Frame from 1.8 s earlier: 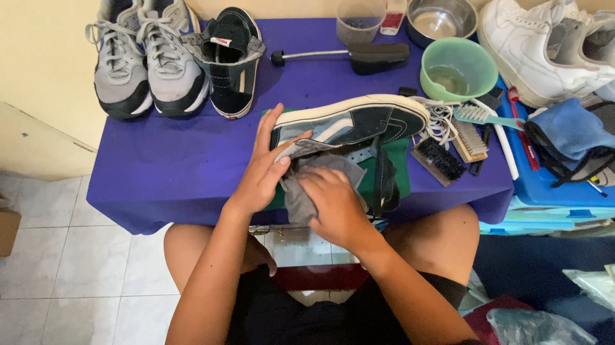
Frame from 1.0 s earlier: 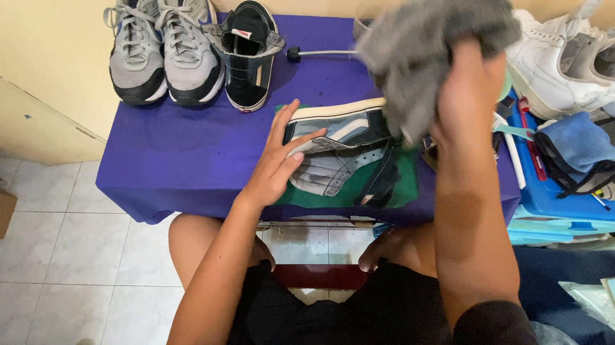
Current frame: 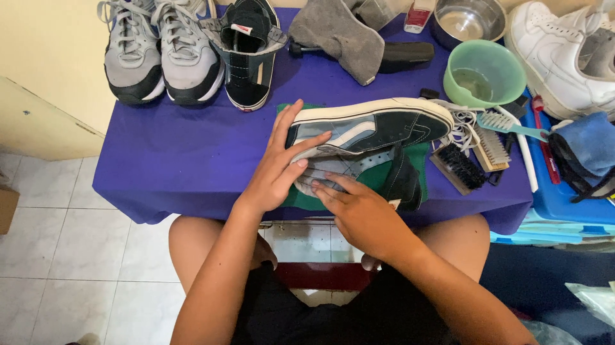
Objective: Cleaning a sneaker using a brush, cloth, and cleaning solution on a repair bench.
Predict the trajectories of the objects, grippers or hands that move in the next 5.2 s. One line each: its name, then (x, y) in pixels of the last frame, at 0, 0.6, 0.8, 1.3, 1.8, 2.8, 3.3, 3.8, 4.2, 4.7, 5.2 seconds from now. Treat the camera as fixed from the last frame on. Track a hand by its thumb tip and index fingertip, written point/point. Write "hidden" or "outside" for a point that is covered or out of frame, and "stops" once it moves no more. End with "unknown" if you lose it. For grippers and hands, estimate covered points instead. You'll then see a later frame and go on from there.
black and blue high-top sneaker: (363, 140) (362, 140) (362, 138) (360, 139) (360, 135) (358, 137) (350, 139) (353, 143) (359, 141) (366, 143) (367, 145)
grey cleaning cloth: (336, 38) (336, 38) (336, 38) (336, 38) (336, 38) (326, 15) (321, 19) (316, 24) (312, 28) stops
black-bristled wooden brush: (458, 169) (458, 169) (458, 169) (458, 169) hidden hidden hidden hidden hidden (460, 168) (553, 95)
clear plastic cup: (375, 12) (375, 12) (375, 12) (379, 1) (369, 4) (378, 13) (383, 18) stops
right hand: (336, 211)/(312, 187) (329, 219)/(326, 192) (335, 216)/(326, 194) (391, 13)/outside (389, 16)/(383, 13) (363, 10)/(356, 5) unknown

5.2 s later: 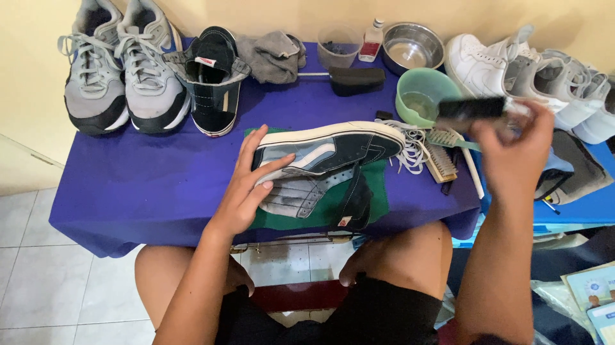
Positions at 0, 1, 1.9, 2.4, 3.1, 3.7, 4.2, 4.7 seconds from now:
black-bristled wooden brush: (478, 112) (423, 93) (432, 62) (444, 67) (303, 181) (303, 169) (312, 167) hidden
left hand: (271, 179)/(291, 156) (272, 175)/(291, 154) (265, 159)/(283, 140) (265, 159)/(283, 139) (264, 167)/(283, 142) (261, 171)/(282, 145) stops
right hand: (474, 124)/(514, 103) (420, 91)/(429, 94) (440, 70)/(454, 44) (449, 82)/(461, 70) (312, 191)/(304, 164) (289, 186)/(279, 174) (312, 185)/(293, 172) (277, 178)/(264, 172)

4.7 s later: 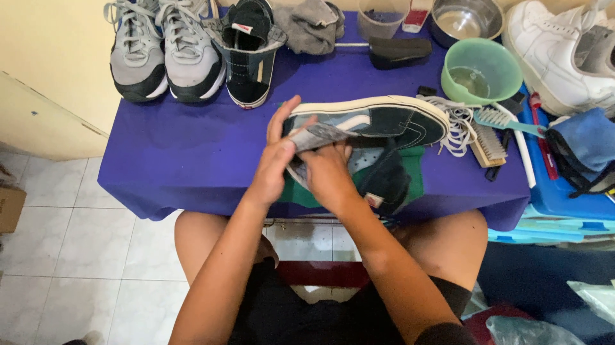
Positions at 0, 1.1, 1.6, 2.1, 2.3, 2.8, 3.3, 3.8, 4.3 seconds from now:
black and blue high-top sneaker: (363, 129) (367, 125) (368, 123) (368, 124) (367, 122) (370, 116) (367, 121) stops
black-bristled wooden brush: hidden (340, 146) (360, 141) (340, 147) (339, 143) (351, 135) (347, 142) (354, 143) (338, 148)
right hand: (309, 154)/(295, 147) (334, 162)/(317, 152) (352, 157)/(339, 146) (337, 152)/(324, 145) (332, 156)/(318, 153) (337, 151)/(328, 150) (334, 150)/(334, 147) (345, 146)/(340, 142) (336, 160)/(320, 152)

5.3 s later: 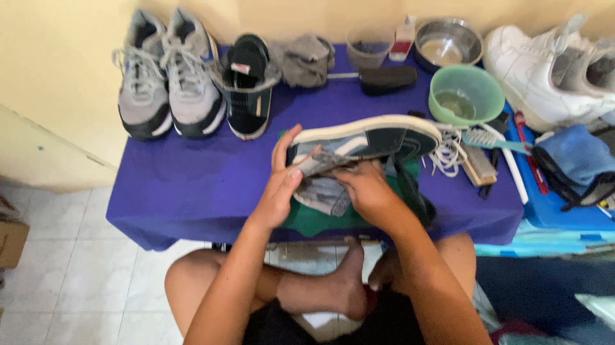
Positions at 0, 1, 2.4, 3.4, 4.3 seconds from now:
black-bristled wooden brush: (346, 170) (337, 171) (356, 166) (329, 174) (346, 169)
right hand: (339, 179)/(327, 174) (334, 179)/(313, 173) (348, 177)/(338, 174) (334, 187)/(313, 177) (340, 178)/(325, 170)

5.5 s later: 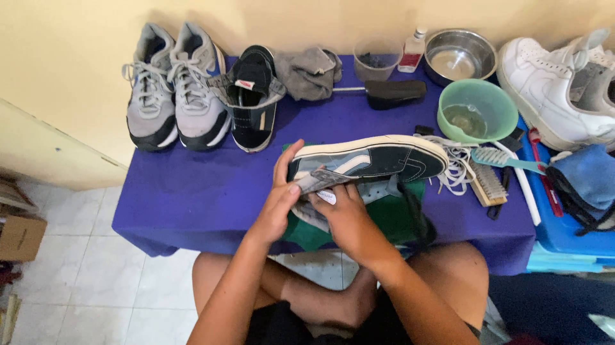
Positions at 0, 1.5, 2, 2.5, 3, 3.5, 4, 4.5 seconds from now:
black-bristled wooden brush: (328, 196) (345, 196) (325, 215) (346, 192) (335, 209) (326, 211) (348, 197) (328, 218)
left hand: (299, 184)/(323, 168) (303, 187)/(327, 183) (305, 192)/(328, 187) (306, 193)/(332, 177) (306, 193)/(331, 174) (305, 195)/(332, 177) (305, 196)/(331, 184) (305, 198)/(331, 186)
right hand: (339, 199)/(319, 189) (332, 210)/(316, 195) (339, 220)/(320, 202) (342, 208)/(331, 191) (323, 207)/(320, 200) (326, 214)/(312, 204) (347, 220)/(334, 203) (336, 229)/(315, 217)

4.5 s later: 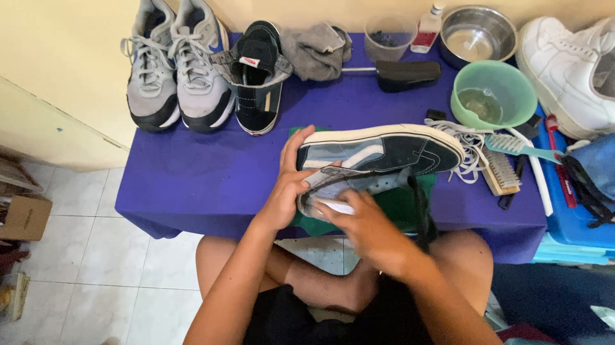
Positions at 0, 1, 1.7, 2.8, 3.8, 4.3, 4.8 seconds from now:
black-bristled wooden brush: (333, 205) (329, 193) (340, 184) (359, 180) hidden hidden hidden
right hand: (342, 217)/(320, 204) (323, 209)/(318, 193) (324, 202)/(329, 195) (337, 202)/(342, 192) (322, 188)/(330, 186) stops

